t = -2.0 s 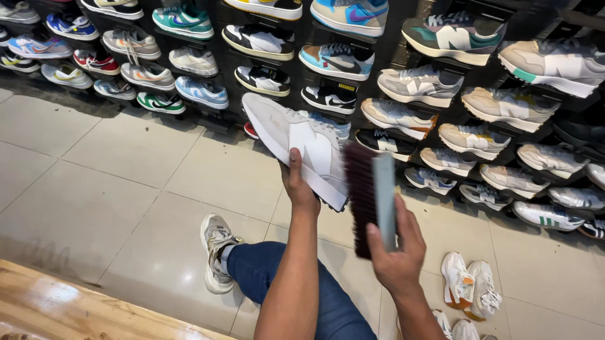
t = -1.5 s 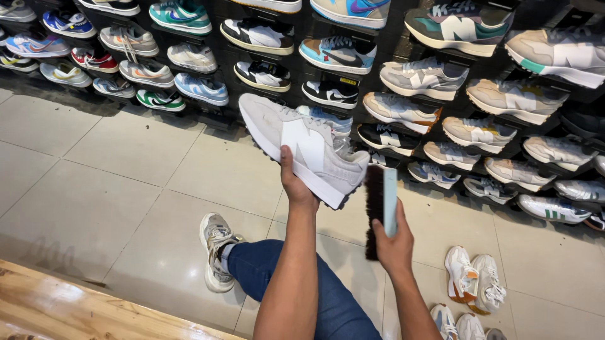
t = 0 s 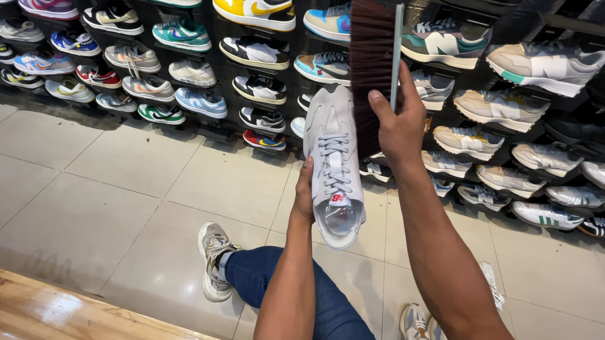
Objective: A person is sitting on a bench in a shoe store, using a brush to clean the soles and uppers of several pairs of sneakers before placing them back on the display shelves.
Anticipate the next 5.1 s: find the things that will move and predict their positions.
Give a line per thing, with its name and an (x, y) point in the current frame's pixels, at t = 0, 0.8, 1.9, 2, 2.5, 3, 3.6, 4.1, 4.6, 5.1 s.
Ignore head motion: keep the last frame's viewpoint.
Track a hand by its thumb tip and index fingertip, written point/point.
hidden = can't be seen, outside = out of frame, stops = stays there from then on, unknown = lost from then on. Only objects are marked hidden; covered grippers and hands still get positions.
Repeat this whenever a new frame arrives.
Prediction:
light grey New Balance sneaker: (334, 162) (329, 155) (327, 170) (324, 152) (336, 168) (333, 167) (323, 156) (333, 164) (322, 159) (330, 168)
light blue brush with dark bristles: (380, 71) (405, 246) (330, 145) (348, 169) (387, 101) (372, 102) (355, 211) (383, 90) (357, 173) (362, 147)
left hand: (311, 152)/(335, 142) (296, 159)/(315, 142) (307, 145)/(325, 156) (309, 145)/(322, 159) (320, 152)/(324, 171) (319, 155)/(319, 173) (301, 152)/(320, 167) (310, 153)/(328, 163) (303, 150)/(322, 163) (307, 152)/(329, 166)
right hand: (369, 95)/(396, 60) (410, 258)/(418, 239) (341, 164)/(342, 138) (350, 187)/(349, 162) (382, 123)/(390, 99) (375, 129)/(387, 104) (367, 219)/(354, 200) (378, 110)/(381, 81) (356, 191)/(343, 169) (379, 163)/(377, 136)

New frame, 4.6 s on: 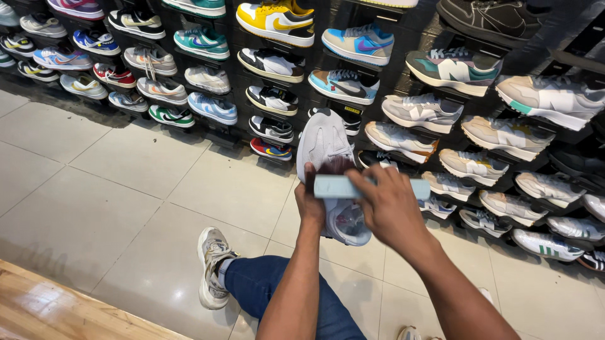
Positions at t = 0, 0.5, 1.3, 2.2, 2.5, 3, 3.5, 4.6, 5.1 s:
light grey New Balance sneaker: (330, 170) (337, 179) (325, 178) (329, 177) (344, 182) (320, 166) (319, 170) (325, 165) (336, 173)
light blue brush with dark bristles: (364, 186) (371, 161) (373, 210) (386, 250) (384, 144) (346, 186) (376, 268) (339, 200) (357, 243)
left hand: (312, 159)/(329, 174) (316, 161)/(336, 177) (294, 166)/(317, 150) (297, 163)/(326, 148) (321, 161)/(341, 156) (329, 160)/(312, 164) (309, 162)/(296, 162) (304, 165)/(302, 153) (305, 167)/(307, 150)
right hand: (362, 204)/(350, 181) (386, 177)/(385, 151) (381, 214)/(389, 190) (392, 244)/(398, 229) (383, 146)/(402, 125) (349, 212)/(359, 180) (376, 268)/(390, 245) (338, 217)/(348, 189) (355, 252)/(370, 227)

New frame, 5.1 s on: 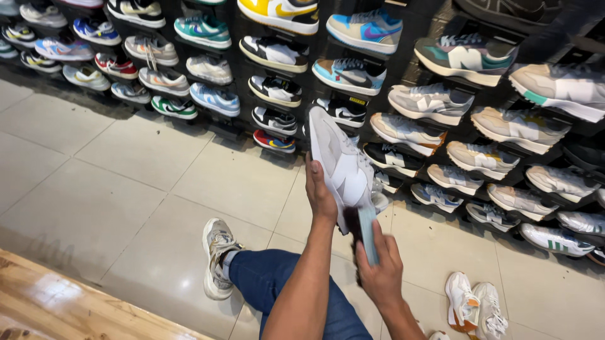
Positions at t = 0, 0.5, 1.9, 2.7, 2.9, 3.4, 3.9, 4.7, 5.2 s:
light grey New Balance sneaker: (343, 168) (336, 177) (337, 158) (341, 183) (324, 167) (344, 169) (342, 168) (336, 164) (344, 169)
light blue brush with dark bristles: (363, 239) (343, 124) (352, 198) (322, 104) (329, 149) (386, 279) (367, 224) (359, 210) (367, 239)
left hand: (312, 162)/(313, 144) (317, 164)/(312, 148) (313, 161)/(313, 149) (312, 158)/(326, 151) (311, 159)/(324, 154) (313, 162)/(323, 148) (316, 160)/(311, 152) (304, 166)/(322, 155) (311, 163)/(314, 150)
right hand: (361, 248)/(377, 224) (343, 132)/(359, 93) (352, 213)/(364, 183) (318, 106)/(326, 64) (331, 165)/(336, 128) (381, 285)/(395, 257) (364, 234)/(382, 207) (357, 228)/(371, 198) (364, 253)/(382, 229)

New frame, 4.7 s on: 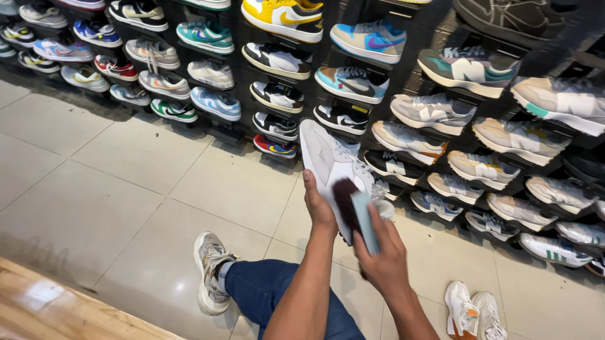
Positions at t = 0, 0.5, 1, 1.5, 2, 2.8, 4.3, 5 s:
light grey New Balance sneaker: (337, 173) (345, 178) (343, 183) (330, 176) (321, 180) (330, 181) (318, 182) (330, 176)
light blue brush with dark bristles: (359, 220) (367, 249) (333, 96) (383, 250) (398, 249) (398, 270) (365, 283) (350, 163)
left hand: (305, 175)/(322, 163) (311, 172)/(314, 158) (317, 169)/(309, 159) (301, 171)/(293, 161) (278, 184)/(286, 167) (280, 181)/(301, 156) (273, 188)/(287, 168) (321, 176)/(315, 159)
right hand: (358, 237)/(372, 208) (364, 263)/(382, 239) (327, 103)/(340, 57) (378, 258)/(398, 233) (393, 260)/(422, 237) (407, 274)/(422, 253) (370, 288)/(381, 261) (353, 178)/(375, 147)

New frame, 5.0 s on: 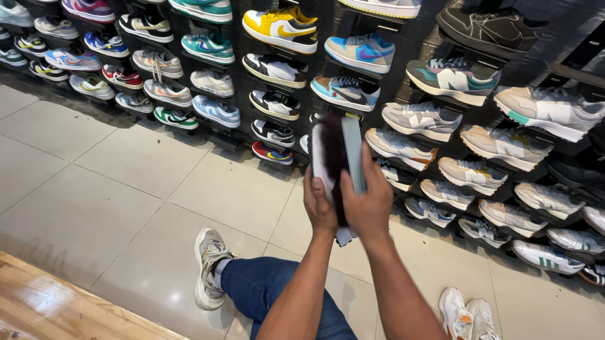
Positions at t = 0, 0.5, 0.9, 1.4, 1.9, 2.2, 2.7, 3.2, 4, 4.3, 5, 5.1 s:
light grey New Balance sneaker: (324, 178) (322, 178) (333, 183) (340, 178) (341, 180) (343, 187) (336, 178) (336, 179) (330, 176) (329, 176) (345, 186) (342, 184)
light blue brush with dark bristles: (343, 165) (344, 237) (406, 275) (393, 246) (381, 264) (370, 139) (378, 230) (379, 238) (375, 227) (394, 293) (384, 114) (367, 120)
left hand: (315, 176)/(310, 162) (284, 184)/(298, 170) (284, 183)/(308, 162) (307, 168)/(336, 160) (317, 168)/(334, 154) (325, 166)/(334, 153) (318, 166)/(321, 155) (314, 166)/(330, 154) (313, 173)/(317, 159) (305, 170)/(315, 158) (334, 174)/(334, 156) (333, 171)/(328, 156)
right hand: (346, 180)/(367, 150) (348, 249)/(358, 218) (412, 279)/(414, 264) (396, 256)/(416, 237) (381, 279)/(406, 253) (371, 164)/(383, 129) (378, 244)/(396, 212) (382, 248)/(400, 221) (373, 248)/(391, 216) (393, 301)/(414, 277) (379, 135)/(405, 97) (369, 153)/(385, 116)

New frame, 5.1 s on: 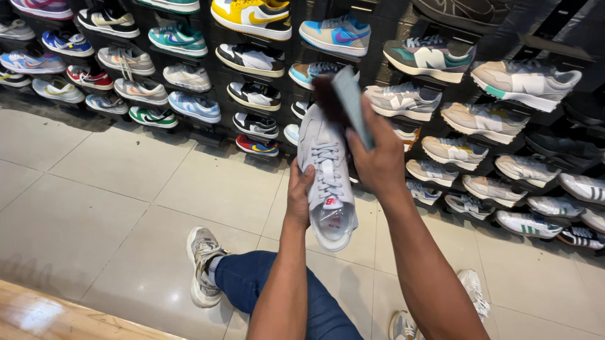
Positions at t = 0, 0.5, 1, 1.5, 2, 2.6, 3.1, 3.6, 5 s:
light grey New Balance sneaker: (326, 175) (337, 180) (336, 179) (330, 188) (315, 175) (325, 188) (315, 174) (306, 179) (328, 176)
light blue brush with dark bristles: (345, 109) (353, 152) (375, 137) (334, 178) (380, 265) (314, 112) (367, 239) (368, 238) (321, 147)
left hand: (315, 163)/(310, 148) (336, 171)/(310, 151) (333, 169)/(324, 161) (301, 164)/(301, 149) (273, 170)/(272, 155) (303, 164)/(288, 147) (280, 170)/(278, 153) (254, 177)/(276, 152) (317, 163)/(300, 145)
right hand: (350, 141)/(362, 102) (372, 179)/(364, 148) (377, 152)/(395, 114) (353, 210)/(346, 172) (382, 280)/(398, 253) (315, 127)/(329, 93) (367, 248)/(385, 226) (379, 233)/(365, 224) (340, 173)/(327, 142)

